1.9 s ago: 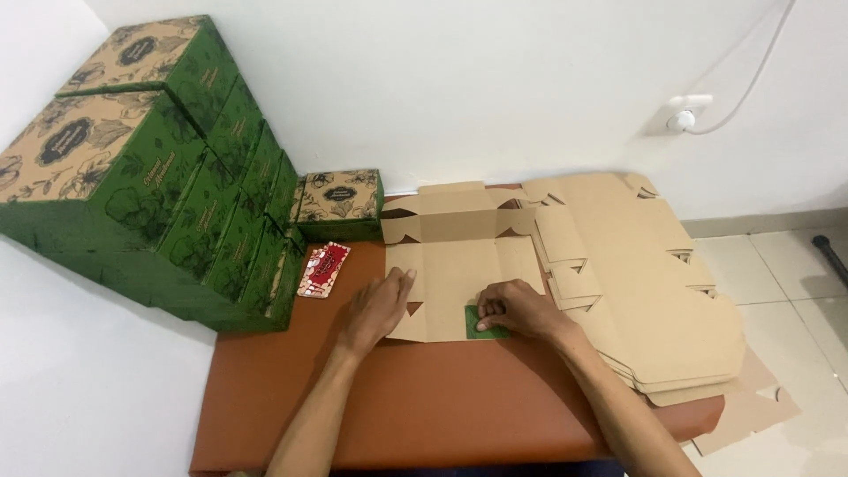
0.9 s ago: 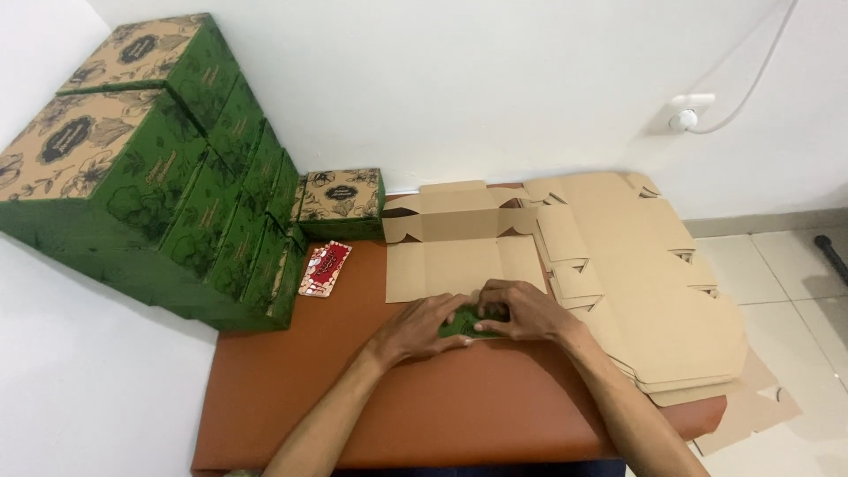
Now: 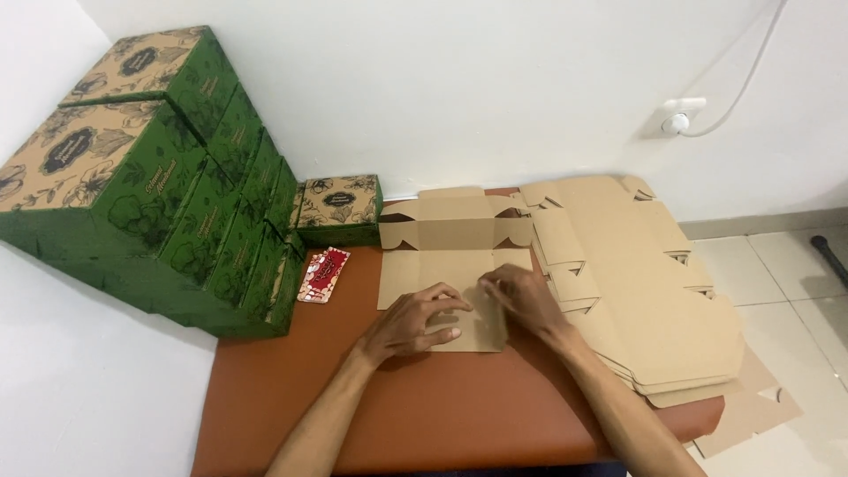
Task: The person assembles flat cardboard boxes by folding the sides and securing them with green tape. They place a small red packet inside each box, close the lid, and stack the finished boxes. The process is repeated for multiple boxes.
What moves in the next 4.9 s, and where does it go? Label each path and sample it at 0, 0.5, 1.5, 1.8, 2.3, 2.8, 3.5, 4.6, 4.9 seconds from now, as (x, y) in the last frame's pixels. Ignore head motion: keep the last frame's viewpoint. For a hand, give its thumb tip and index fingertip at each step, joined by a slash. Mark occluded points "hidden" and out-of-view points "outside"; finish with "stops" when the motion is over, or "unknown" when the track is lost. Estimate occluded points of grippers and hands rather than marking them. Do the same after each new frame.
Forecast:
green and brown floral cardboard box: (456, 272) (456, 273) (450, 276) (451, 276) (451, 276) (453, 276) (452, 276) (445, 285) (449, 286)
left hand: (458, 334)/(467, 312) (427, 330)/(434, 326) (429, 333)/(445, 308) (433, 315)/(444, 300) (407, 272)/(407, 256) (402, 263)/(405, 244) (443, 301)/(443, 281) (397, 317)/(405, 274) (389, 318)/(409, 272)
right hand: (483, 286)/(482, 285) (500, 272)/(508, 255) (489, 271)/(480, 258) (470, 286)/(465, 276) (465, 291)/(461, 273) (467, 291)/(462, 272) (468, 290)/(463, 275) (527, 230)/(526, 217) (529, 231)/(517, 222)

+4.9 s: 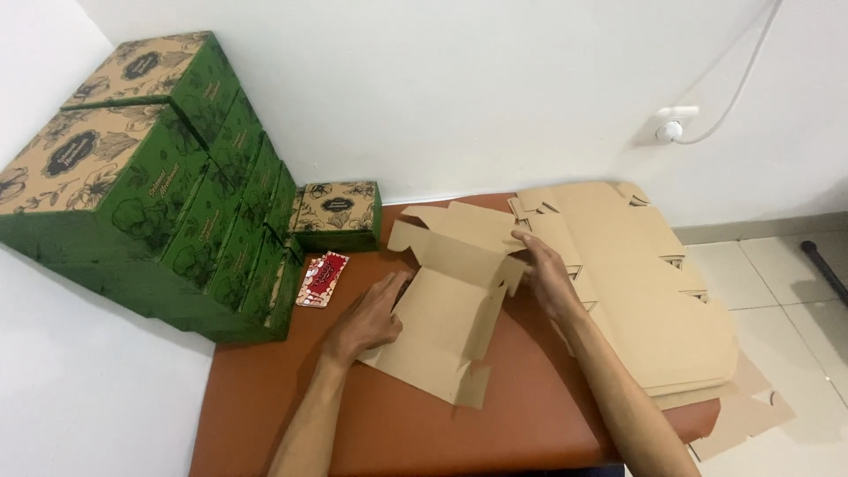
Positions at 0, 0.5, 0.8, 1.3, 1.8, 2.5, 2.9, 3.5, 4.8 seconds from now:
green and brown floral cardboard box: (449, 291) (481, 258) (481, 263) (487, 261) (488, 252) (485, 249) (482, 248) (477, 250) (469, 246)
left hand: (389, 324)/(409, 277) (445, 328)/(445, 283) (479, 367)/(474, 335) (430, 329)/(441, 323) (414, 306)/(429, 302) (452, 288)/(454, 268) stops
right hand: (528, 237)/(517, 229) (561, 238)/(562, 226) (566, 232)/(561, 242) (512, 280)/(508, 267) (485, 290)/(481, 287) (477, 286)/(474, 287) (470, 287)/(472, 287) (547, 282)/(515, 259) (478, 292)/(487, 280)

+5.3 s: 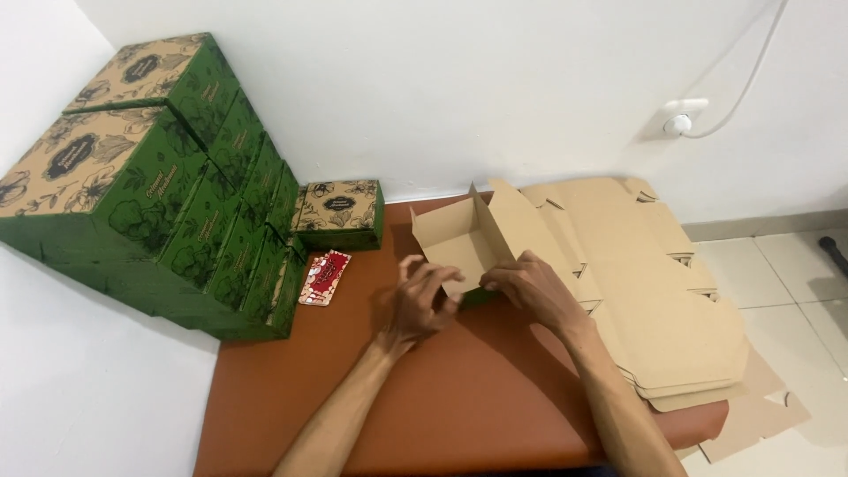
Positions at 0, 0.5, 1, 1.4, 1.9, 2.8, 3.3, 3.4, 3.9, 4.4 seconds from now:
green and brown floral cardboard box: (469, 248) (460, 275) (470, 277) (454, 282) (455, 275) (448, 275) stops
left hand: (465, 292)/(461, 274) (385, 276)/(402, 255) (434, 332)/(450, 308) (448, 320)/(449, 315) (459, 312)/(455, 308) (454, 316)/(457, 290) (461, 314)/(458, 280) (449, 302)/(454, 275) (416, 331)/(445, 338) (414, 350)/(438, 335)
right hand: (487, 283)/(486, 291) (510, 292)/(503, 278) (526, 255)/(514, 252) (523, 266)/(505, 261) (521, 311)/(494, 316) (500, 295)/(513, 296) (488, 307)/(499, 296) (490, 303)/(498, 294) (482, 311)/(492, 300) (481, 316)/(495, 300)

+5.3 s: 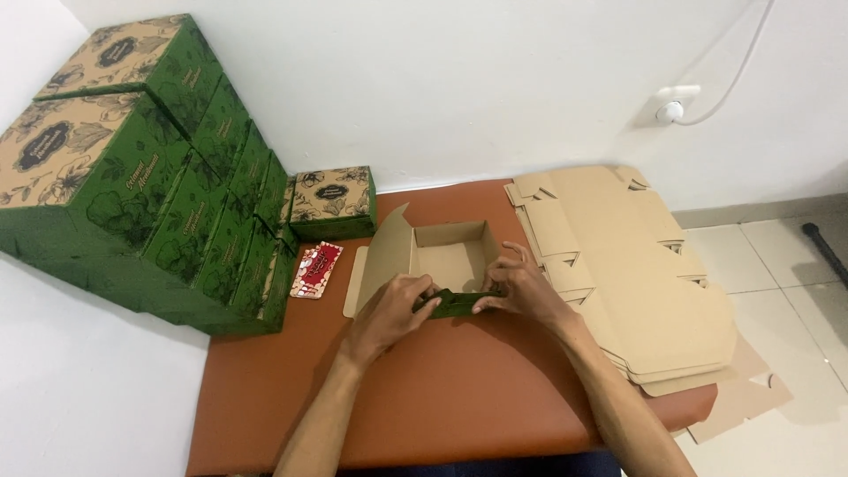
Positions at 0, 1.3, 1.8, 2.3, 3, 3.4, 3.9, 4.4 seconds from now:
green and brown floral cardboard box: (437, 266) (454, 273) (459, 263) stops
red thank-you card: (317, 269) (317, 269) (317, 269) (317, 269) (318, 264) (427, 254) (463, 264) (448, 287)
left hand: (435, 303)/(433, 300) (432, 299)/(434, 306) (403, 284)/(423, 258) (370, 267)/(383, 241) (331, 274)/(336, 260) (426, 270)/(431, 273) (435, 263)/(437, 243) (402, 249)/(400, 232)
right hand: (475, 310)/(488, 295) (505, 261)/(504, 253) (495, 264)/(506, 263) (494, 269)/(504, 263) (498, 258)/(507, 263) (490, 259)/(484, 250) (489, 266)/(486, 255) (509, 239)/(513, 222)

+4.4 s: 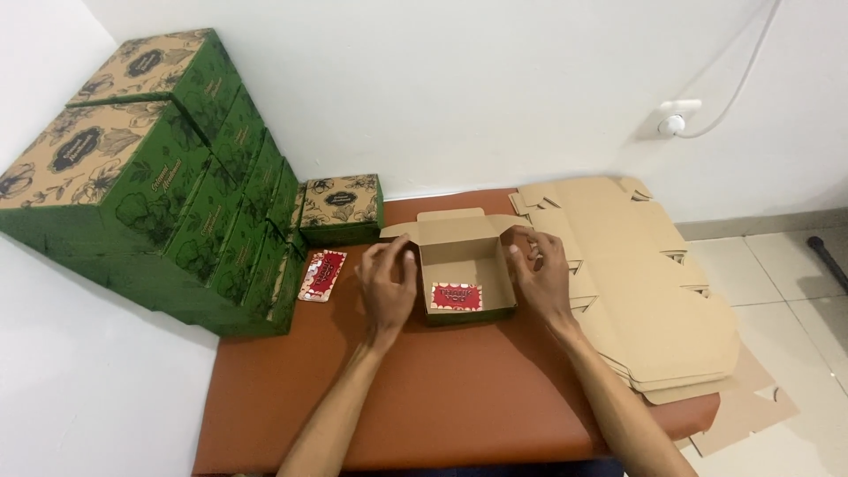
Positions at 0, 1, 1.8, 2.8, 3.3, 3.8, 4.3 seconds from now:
left hand: (409, 255)/(408, 239) (406, 249)/(405, 224) (402, 253)/(402, 243) (421, 271)/(423, 237) (421, 273)/(425, 240) (440, 297)/(443, 251) (432, 283)/(443, 255)
right hand: (514, 248)/(519, 231) (529, 231)/(530, 213) (528, 247)/(531, 233) (515, 268)/(501, 228) (501, 266)/(502, 235) (510, 288)/(495, 240) (497, 283)/(489, 253)

